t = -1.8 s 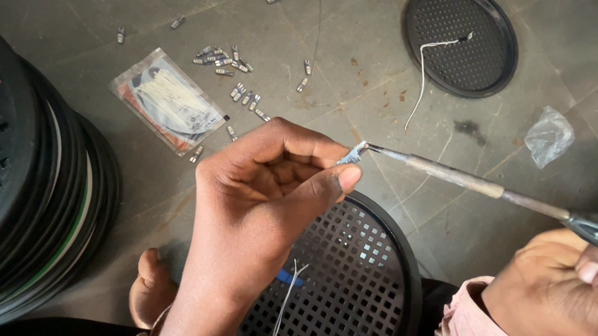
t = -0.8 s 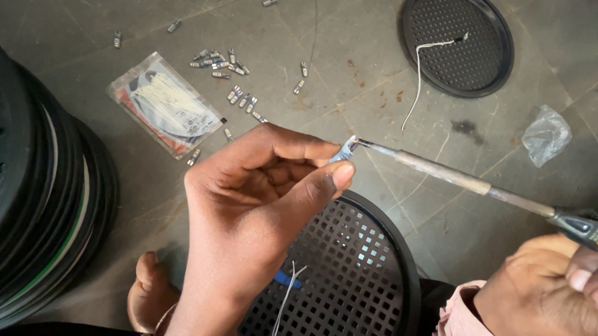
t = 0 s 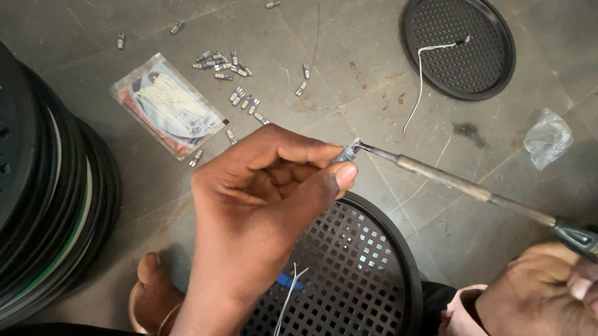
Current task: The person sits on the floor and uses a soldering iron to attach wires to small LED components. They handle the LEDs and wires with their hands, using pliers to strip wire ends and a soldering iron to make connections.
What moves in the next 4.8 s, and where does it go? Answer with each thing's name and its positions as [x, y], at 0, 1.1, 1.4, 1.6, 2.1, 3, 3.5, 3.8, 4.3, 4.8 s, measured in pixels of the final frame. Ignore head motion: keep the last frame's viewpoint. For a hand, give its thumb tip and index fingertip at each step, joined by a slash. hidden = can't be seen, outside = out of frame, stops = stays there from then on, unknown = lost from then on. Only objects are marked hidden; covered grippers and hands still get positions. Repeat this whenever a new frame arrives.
yellow soldering iron: [572, 235] [569, 241] [573, 237] [567, 238] [572, 240] [581, 241] [583, 190] [549, 135] [449, 157] [430, 152]
small LED bulb: [347, 153] [352, 151] [353, 152] [351, 150] [349, 149] [349, 149] [352, 147] [337, 203] [343, 258] [276, 265]
left hand: [344, 172]/[335, 154] [345, 176]/[338, 157] [345, 175]/[338, 159] [344, 173]/[337, 158] [343, 172]/[336, 157] [343, 173]/[335, 154] [334, 166]/[332, 150] [335, 192]/[336, 186] [348, 243]/[342, 233] [257, 215]/[223, 195]
right hand: [577, 282]/[571, 299] [578, 288]/[572, 302] [583, 290]/[576, 302] [584, 291]/[576, 301] [589, 294]/[579, 300] outside/[588, 297] outside/[597, 260] outside/[584, 186] [515, 163]/[490, 166] [476, 163]/[465, 161]

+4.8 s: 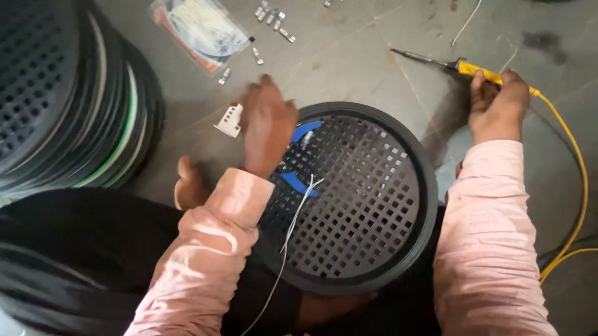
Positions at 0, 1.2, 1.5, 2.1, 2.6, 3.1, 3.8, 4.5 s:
yellow soldering iron: [467, 69] [416, 78] stops
white perforated metal bracket: [230, 119] [300, 128] [305, 140] [307, 143] [303, 148] [301, 150] [303, 157] [293, 144]
left hand: [287, 100]/[261, 81] [279, 150]/[276, 145] [283, 151]/[277, 149] [283, 152]/[279, 150] [284, 153]/[280, 151] [281, 153]/[276, 150] [282, 157]/[279, 155] [269, 149]/[265, 148]
right hand: [511, 69]/[500, 69] [298, 157]/[308, 126] [297, 155]/[289, 138] [314, 165]/[288, 137] [313, 166]/[288, 127] [313, 166]/[286, 134] [315, 169]/[287, 141] [307, 176]/[275, 147]

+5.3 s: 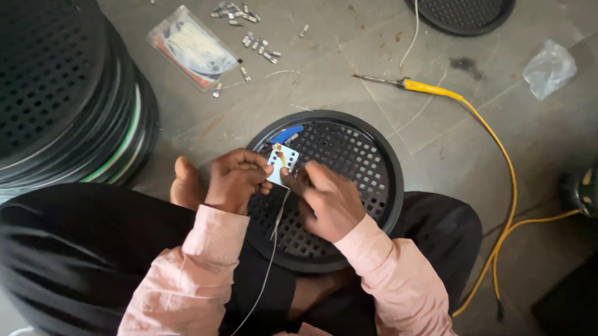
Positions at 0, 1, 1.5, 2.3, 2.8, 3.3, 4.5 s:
white perforated metal bracket: [282, 165] [330, 172] [355, 146] [329, 165] [306, 167] stops
white two-strand wire: [275, 237] [296, 194] [306, 174] [276, 247] [273, 259] [270, 278] [270, 273]
left hand: [269, 169]/[266, 166] [324, 181]/[315, 182] [310, 189]/[295, 173] [308, 180]/[294, 175] [304, 173]/[294, 172] [295, 172]/[285, 172] [298, 172]/[287, 171]
right hand: [306, 205]/[283, 174] [359, 152]/[307, 143] [370, 132]/[349, 126] [340, 149]/[320, 153] [316, 161]/[306, 159] stops

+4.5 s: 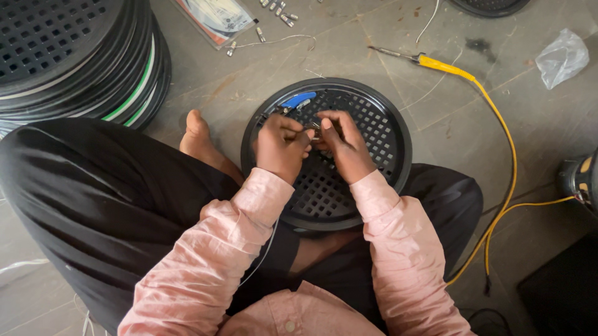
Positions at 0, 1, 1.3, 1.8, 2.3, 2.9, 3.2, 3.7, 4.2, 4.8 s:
white perforated metal bracket: [317, 130] [334, 132] [336, 126] [333, 126] [328, 126] [333, 127] [343, 123] [331, 125] [319, 135] [314, 143]
white two-strand wire: [276, 227] [281, 214] [281, 210] [280, 210] [282, 206] [281, 209] stops
left hand: [310, 132]/[300, 130] [313, 139]/[300, 127] [312, 141]/[291, 118] [305, 140]/[284, 124] [304, 139]/[280, 128] [307, 146]/[285, 136] [305, 142]/[288, 135] [302, 140]/[290, 132] [296, 146]/[289, 135] [288, 146]/[284, 140]
right hand: [325, 122]/[319, 117] [349, 116]/[332, 113] [356, 111]/[328, 115] [353, 112]/[328, 113] [353, 117]/[323, 116] [356, 118]/[330, 114] [367, 117]/[341, 111] [352, 122]/[338, 102] [330, 128]/[326, 128] [324, 132]/[317, 128]

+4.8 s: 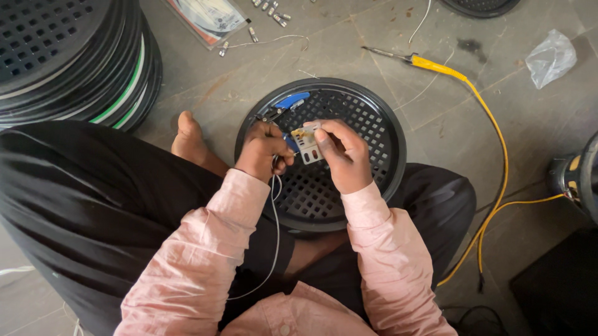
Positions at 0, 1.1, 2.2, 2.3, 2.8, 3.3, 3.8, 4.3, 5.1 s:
small LED bulb: [297, 105] [297, 105] hidden hidden hidden hidden [316, 122] [332, 136] [328, 144]
white perforated metal bracket: [308, 144] [423, 125] [415, 119] stops
white two-strand wire: [275, 213] [280, 206] [269, 223] [268, 223] [267, 223] [269, 215] [272, 210] [279, 211] [283, 224]
left hand: [283, 147]/[279, 141] [278, 145]/[275, 139] [274, 133]/[271, 134] [276, 134]/[272, 134] [273, 133]/[271, 134] [272, 131]/[269, 133] [282, 133]/[280, 134] [300, 146]/[300, 146] [318, 152]/[317, 148]
right hand: [318, 133]/[311, 129] [444, 114]/[444, 113] [279, 110]/[277, 105] [278, 107]/[275, 103] [284, 114]/[282, 105] [291, 108]/[295, 101] [319, 123]/[330, 106] [334, 144]/[336, 132] [343, 149]/[336, 138]

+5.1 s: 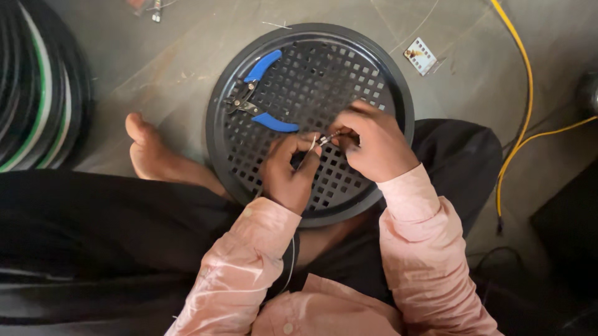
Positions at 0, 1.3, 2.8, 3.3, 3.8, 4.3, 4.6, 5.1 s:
small LED bulb: [326, 139] [331, 119] [329, 129] [333, 135] [335, 138] [336, 140] [334, 138] [326, 136]
white two-strand wire: [293, 247] [293, 185] [300, 226] [299, 226] [270, 201] [320, 140] [329, 159] [268, 194]
left hand: [315, 150]/[313, 146] [319, 131]/[308, 122] [321, 147]/[319, 150] [318, 138]/[311, 142] [317, 147]/[317, 146] [324, 148]/[320, 143] [327, 154]/[324, 152] [317, 146]/[317, 145]
right hand: [344, 141]/[334, 131] [339, 116]/[334, 98] [344, 128]/[344, 126] [347, 131]/[339, 123] [345, 130]/[342, 122] [350, 130]/[345, 124] [343, 129]/[342, 122] [341, 136]/[344, 127]

